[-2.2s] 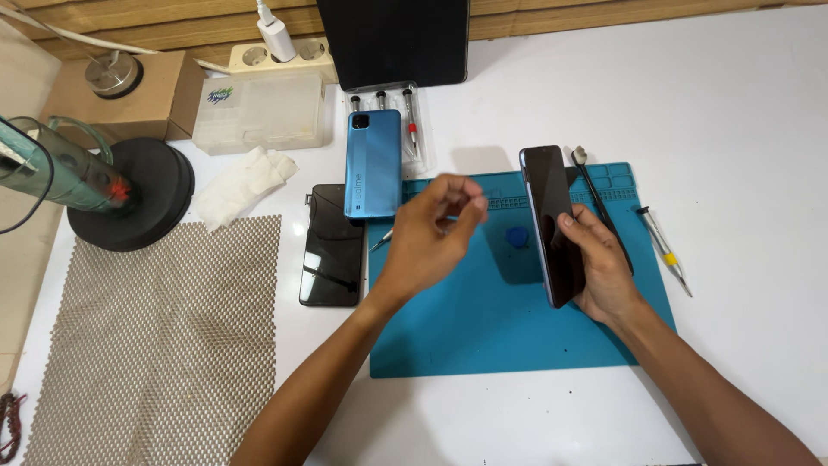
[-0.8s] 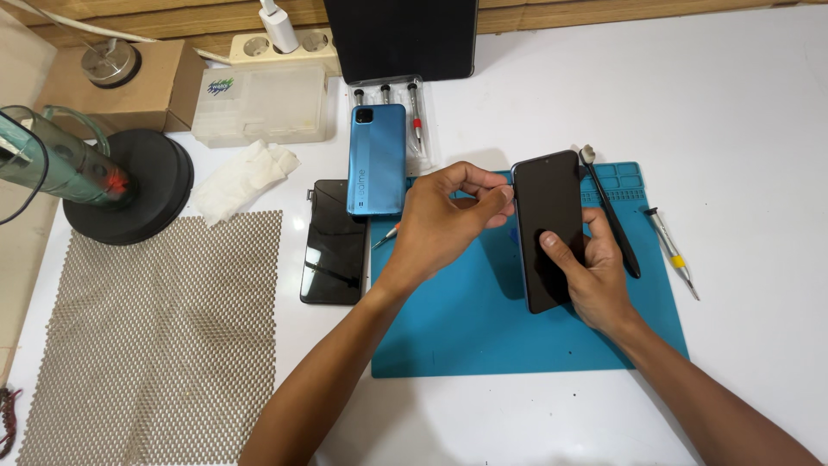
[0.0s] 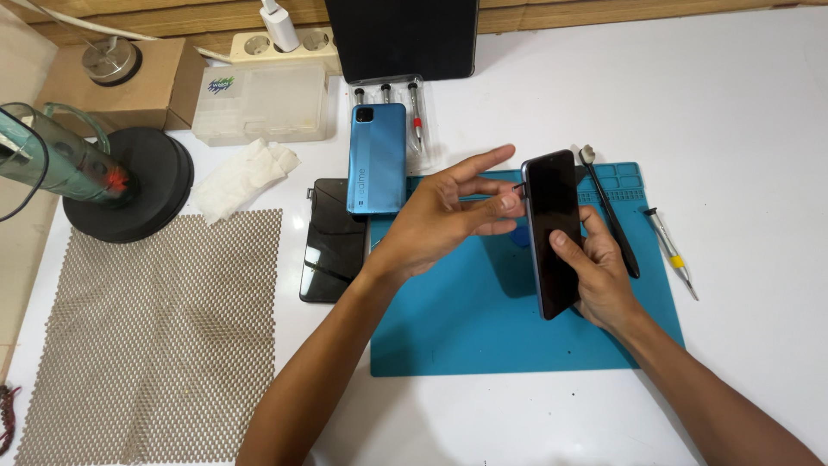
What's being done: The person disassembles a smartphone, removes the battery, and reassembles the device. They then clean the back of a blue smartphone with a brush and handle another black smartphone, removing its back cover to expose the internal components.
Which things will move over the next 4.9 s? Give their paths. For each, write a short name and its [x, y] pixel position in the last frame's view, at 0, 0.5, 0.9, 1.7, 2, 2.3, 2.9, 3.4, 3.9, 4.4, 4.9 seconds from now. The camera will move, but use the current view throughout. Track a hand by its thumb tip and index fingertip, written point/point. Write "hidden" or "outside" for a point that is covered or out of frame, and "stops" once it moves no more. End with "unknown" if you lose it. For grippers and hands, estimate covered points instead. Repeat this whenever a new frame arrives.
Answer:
black smartphone: [552, 233] [548, 237] [545, 240] [498, 183] [485, 166] [479, 164] [479, 181] stops
blue smartphone: [378, 159] [378, 159] [378, 159] [378, 159] [378, 159] [378, 159] [378, 159] [378, 165] [373, 162] [423, 159] [474, 182]
left hand: [509, 202]/[513, 155] [510, 206]/[518, 171] [506, 204]/[511, 174] [456, 235]/[443, 212] [427, 218]/[419, 219] [419, 213]/[405, 207] [383, 206]/[354, 187] [394, 207]/[342, 189] [376, 192]/[353, 180] [420, 217]/[402, 185] [470, 248]/[453, 216]
right hand: [556, 234]/[556, 225] [551, 239]/[550, 227] [546, 239]/[546, 226] [501, 178]/[519, 164] [479, 163]/[504, 148] [468, 167]/[503, 144] [489, 201]/[516, 168] [502, 224]/[506, 219] [496, 225]/[498, 218] [501, 225]/[502, 219] [501, 235]/[516, 171]

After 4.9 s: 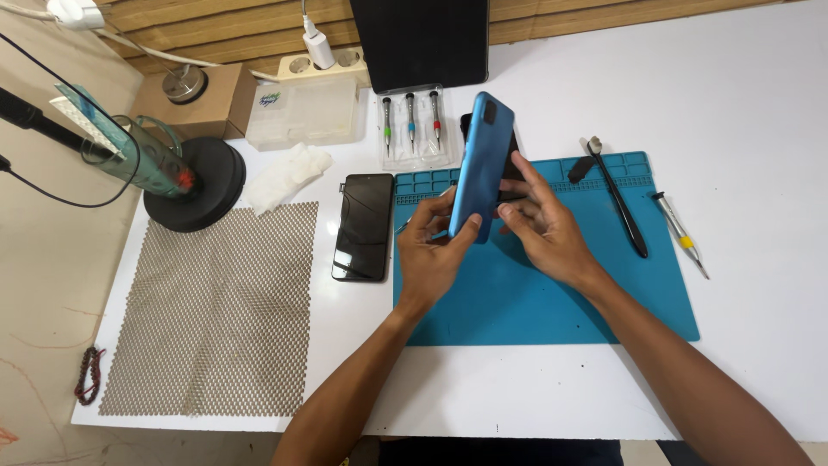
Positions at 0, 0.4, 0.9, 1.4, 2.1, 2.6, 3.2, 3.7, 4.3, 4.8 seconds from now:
blue smartphone: [483, 167] [486, 175] [495, 178] [498, 177] [500, 177] [499, 178] [501, 180] [510, 188] [517, 192] [524, 187]
left hand: [475, 219]/[461, 193] [481, 220]/[466, 191] [501, 240]/[484, 199] [504, 245]/[486, 199] [505, 247]/[487, 200] [507, 248]/[488, 201] [510, 252]/[490, 203] [524, 262]/[505, 213] [532, 275]/[514, 219] [533, 279]/[509, 216]
right hand: [504, 210]/[518, 153] [497, 217]/[504, 167] [503, 213]/[510, 168] [503, 212]/[511, 166] [508, 213]/[514, 167] [507, 213]/[513, 168] [509, 214]/[513, 168] [506, 220]/[517, 169] [515, 220]/[523, 171] [552, 201]/[527, 165]

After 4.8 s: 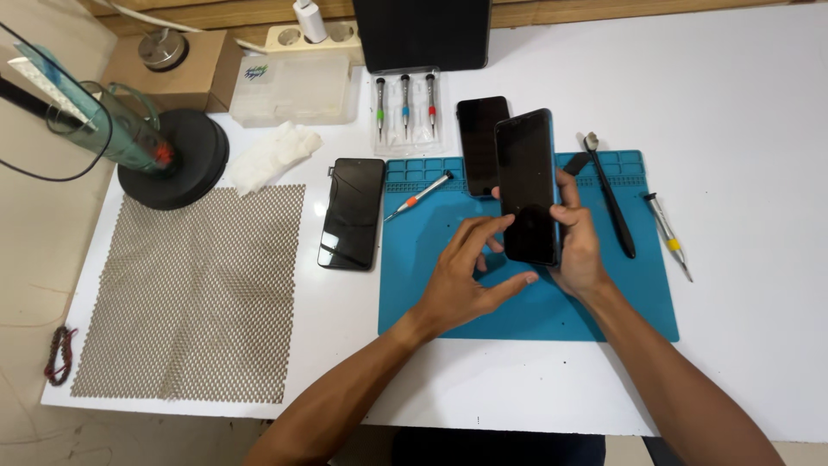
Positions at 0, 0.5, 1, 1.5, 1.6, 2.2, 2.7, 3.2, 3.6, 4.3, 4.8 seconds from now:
blue smartphone: [528, 188] [535, 184] [524, 196] [529, 204] [531, 204] [524, 205] [522, 203] [519, 215] [493, 237] [489, 244] [490, 245]
black toothbrush with white bristles: [611, 194] [611, 194] [611, 194] [611, 194] [611, 194] [611, 194] [611, 194] [615, 179] [611, 163] [583, 228] [585, 240]
left hand: [533, 285]/[512, 219] [524, 274]/[495, 210] [505, 255]/[492, 210] [519, 272]/[514, 217] [519, 271]/[515, 217] [522, 274]/[514, 216] [529, 284]/[517, 208] [518, 270]/[496, 183] [473, 286]/[484, 204] [478, 289]/[483, 219] [480, 293]/[486, 217]
right hand: [557, 206]/[533, 166] [570, 198]/[544, 164] [549, 192]/[527, 177] [530, 208]/[534, 171] [532, 210]/[534, 171] [530, 211]/[536, 169] [543, 218]/[528, 177] [610, 187]/[626, 165] [604, 177]/[607, 160] [587, 244]/[569, 222] [586, 254]/[569, 235]

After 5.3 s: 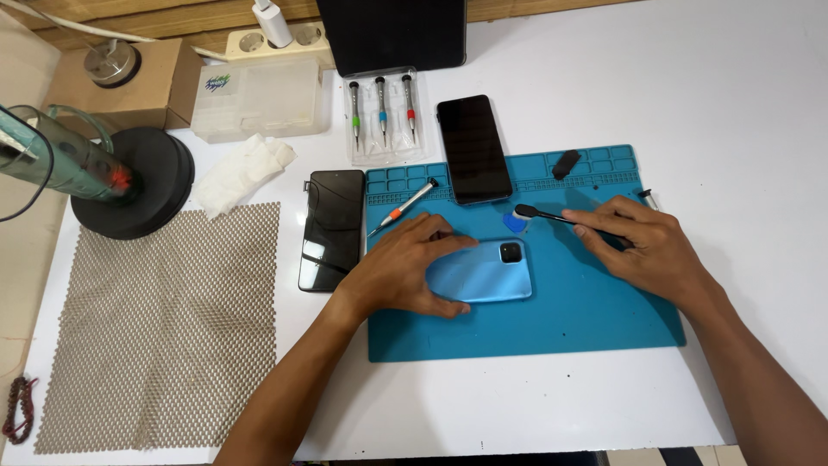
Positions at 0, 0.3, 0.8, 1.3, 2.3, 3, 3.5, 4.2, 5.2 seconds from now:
blue smartphone: [474, 272] [478, 255] [481, 248] stops
black toothbrush with white bristles: [578, 225] [576, 224] [567, 249] [566, 232] [575, 249] [569, 241] [573, 263] [583, 267] [587, 227]
left hand: [461, 316]/[469, 249] [470, 297]/[475, 234] [478, 284]/[473, 213] stops
right hand: [579, 238]/[566, 219] [577, 238]/[566, 219] [570, 261]/[556, 245] [568, 244]/[558, 225] [574, 262]/[561, 246] [569, 258]/[558, 242] [576, 273]/[554, 256] [589, 275]/[572, 264] [601, 246]/[580, 229]

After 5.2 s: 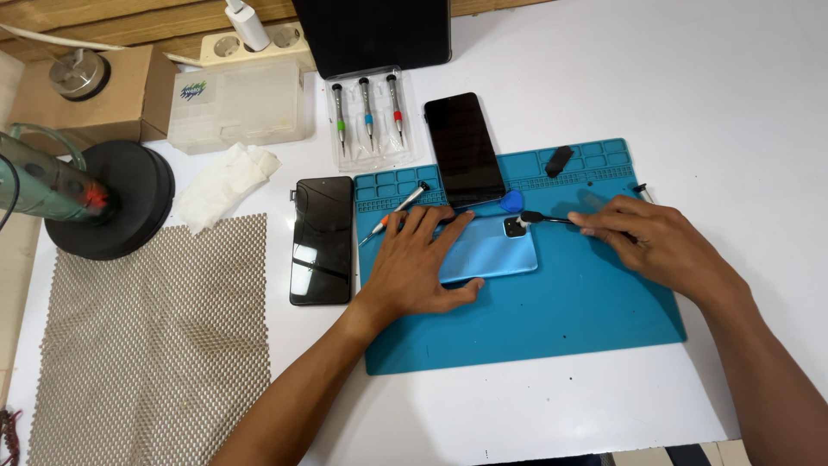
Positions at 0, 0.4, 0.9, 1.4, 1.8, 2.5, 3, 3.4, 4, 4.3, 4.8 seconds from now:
black toothbrush with white bristles: [582, 223] [590, 263] [581, 227] [577, 238] [569, 261] [577, 255] [563, 241] [564, 229] [563, 256] [558, 226] [554, 264]
right hand: [596, 241]/[575, 224] [589, 275]/[577, 262] [585, 244]/[571, 225] [579, 254]/[569, 237] [568, 269]/[554, 253] [575, 266]/[563, 248] [566, 253]/[552, 237] [568, 242]/[553, 227] [567, 267]/[547, 250] [564, 244]/[547, 220] [558, 276]/[537, 261]

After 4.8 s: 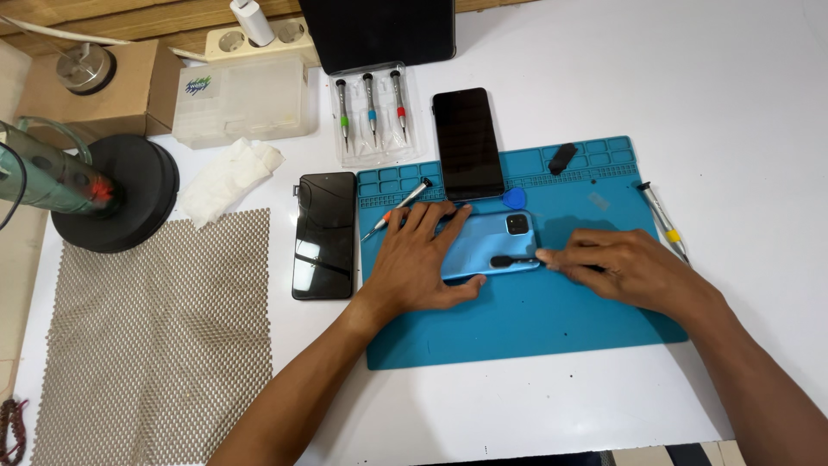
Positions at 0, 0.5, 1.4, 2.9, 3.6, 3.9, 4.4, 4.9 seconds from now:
black toothbrush with white bristles: [558, 260] [563, 249] [577, 258] [580, 259] [562, 263] [580, 251] [571, 249] [574, 246]
left hand: [480, 283]/[461, 210] [479, 283]/[464, 209] [479, 281]/[463, 210] [478, 281]/[463, 211] [466, 290]/[464, 210] [467, 290]/[462, 210] [472, 285]/[468, 254] [470, 286]/[460, 253]
right hand: [561, 272]/[541, 257] [568, 260]/[548, 246] [580, 270]/[569, 260] [584, 274]/[569, 260] [565, 278]/[552, 263] [578, 267]/[571, 251] [571, 263]/[563, 244] [574, 261]/[567, 242]

